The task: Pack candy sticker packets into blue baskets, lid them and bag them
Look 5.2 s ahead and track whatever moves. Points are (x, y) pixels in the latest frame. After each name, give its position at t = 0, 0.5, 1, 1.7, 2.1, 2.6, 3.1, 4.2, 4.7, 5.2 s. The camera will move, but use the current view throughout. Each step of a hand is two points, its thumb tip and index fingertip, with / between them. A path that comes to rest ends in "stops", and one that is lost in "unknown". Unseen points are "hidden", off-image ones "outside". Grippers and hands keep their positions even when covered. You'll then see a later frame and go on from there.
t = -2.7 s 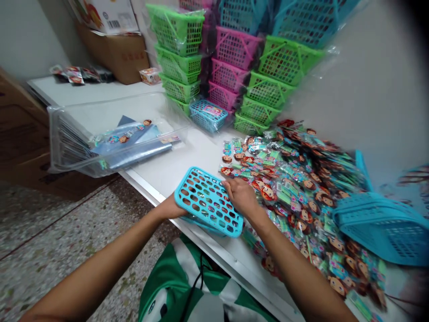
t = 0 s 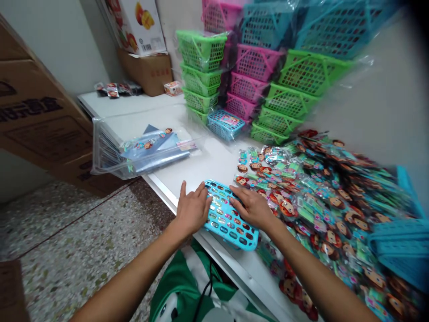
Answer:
blue perforated basket lid: (228, 216) (224, 217) (221, 223) (226, 215) (225, 214) (226, 209) (225, 212) (224, 210) (216, 209) (218, 209)
left hand: (211, 200)/(212, 191) (213, 188)/(216, 179) (211, 177)/(208, 187) (220, 214)/(218, 189) (221, 215)/(225, 193) unknown
right hand: (233, 201)/(229, 188) (234, 198)/(229, 188) (235, 196)/(230, 190) (250, 211)/(248, 190) (242, 221)/(241, 201) (236, 248)/(239, 209) (241, 223)/(248, 196) (275, 223)/(272, 196) (262, 204)/(258, 209) (267, 203)/(260, 203)

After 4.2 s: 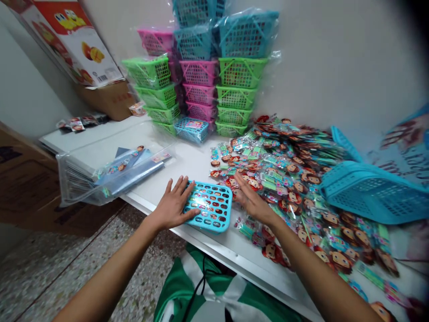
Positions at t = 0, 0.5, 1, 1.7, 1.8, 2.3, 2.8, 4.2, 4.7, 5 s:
clear plastic bag: hidden hidden hidden hidden hidden hidden hidden (123, 160) (102, 150) (92, 161)
left hand: (199, 213)/(197, 184) (224, 230)/(222, 195) (225, 232)/(220, 194) (163, 206)/(169, 198) (164, 206)/(172, 199) (165, 203)/(169, 195) (183, 191)/(184, 179) (114, 155)/(110, 152) (83, 135)/(82, 131) (67, 118)/(72, 123)
right hand: (234, 198)/(232, 178) (228, 188)/(228, 193) (230, 185)/(228, 188) (179, 178)/(187, 187) (176, 181)/(185, 189) (194, 174)/(197, 181) (221, 197)/(220, 181) unknown

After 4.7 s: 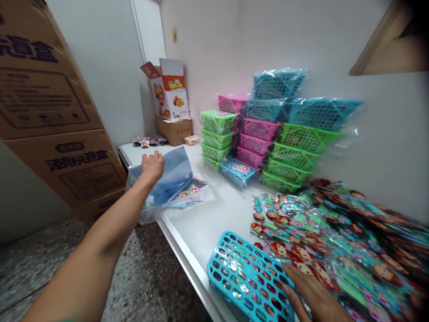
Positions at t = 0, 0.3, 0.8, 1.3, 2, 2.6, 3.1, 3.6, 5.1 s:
blue perforated basket lid: (251, 278) (251, 278) (251, 278) (251, 278) (251, 278) (251, 278) (250, 288) (255, 301) outside
blue basket of candy packets: (244, 295) (244, 295) (244, 295) (244, 295) (244, 295) (244, 295) (248, 311) (254, 319) (250, 321)
clear plastic bag: (168, 174) (161, 184) (212, 196) (201, 315) (207, 308) (196, 294) (137, 263) (171, 268) (213, 268)
left hand: (162, 160)/(161, 156) (163, 149)/(162, 151) (182, 177)/(183, 179) outside (186, 299)/(186, 302) (165, 287)/(170, 274) (113, 272)/(112, 253) (205, 278)/(211, 276) (233, 290)/(235, 293)
right hand: (288, 297)/(282, 269) (285, 301)/(278, 274) (296, 281)/(299, 236) (246, 317)/(234, 311) (254, 293)/(249, 281) (236, 309)/(229, 302) (246, 257)/(246, 241) (252, 258)/(252, 258) outside/(265, 259)

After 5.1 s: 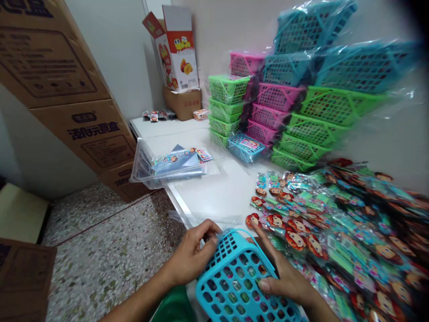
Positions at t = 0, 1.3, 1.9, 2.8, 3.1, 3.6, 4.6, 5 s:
blue perforated basket lid: (248, 295) outside (248, 303) (254, 284) (244, 282) (240, 285) (247, 279) (248, 275)
blue basket of candy packets: (235, 267) (229, 287) (237, 271) (250, 290) (242, 287) (239, 285) (246, 284) (247, 282)
clear plastic bag: (204, 224) (213, 204) (212, 209) (212, 205) (212, 200) (214, 205) (215, 208) (220, 208)
left hand: (220, 241)/(222, 244) (201, 187)/(204, 187) (219, 232)/(225, 234) (217, 256)/(231, 244) (208, 251)/(215, 237) (197, 242)/(202, 231) (199, 248)/(206, 240) (204, 249)/(202, 239)
right hand: (268, 285)/(256, 223) outside/(240, 235) (260, 297)/(254, 230) (251, 266)/(251, 238) (250, 263)/(251, 239) (254, 266)/(252, 239) (259, 256)/(256, 235) (259, 246)/(258, 232)

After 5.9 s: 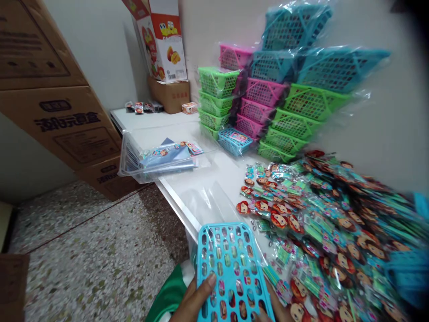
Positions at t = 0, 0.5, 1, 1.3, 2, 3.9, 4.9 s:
blue perforated basket lid: (229, 276) (225, 271) (225, 253) (235, 233) (227, 202) stops
blue basket of candy packets: (229, 283) (225, 280) (225, 264) (234, 245) (227, 215) stops
clear plastic bag: (214, 219) (214, 220) (221, 221) (231, 219) (227, 206) (227, 207) (229, 212)
pink cartoon label card: hidden hidden hidden hidden hidden (227, 151) (241, 279)
left hand: (212, 274)/(216, 262) (208, 271)/(216, 262) (213, 256)/(221, 252) (223, 248)/(228, 243) (222, 234)/(209, 218) (218, 163)/(227, 158) (217, 240)/(224, 237)

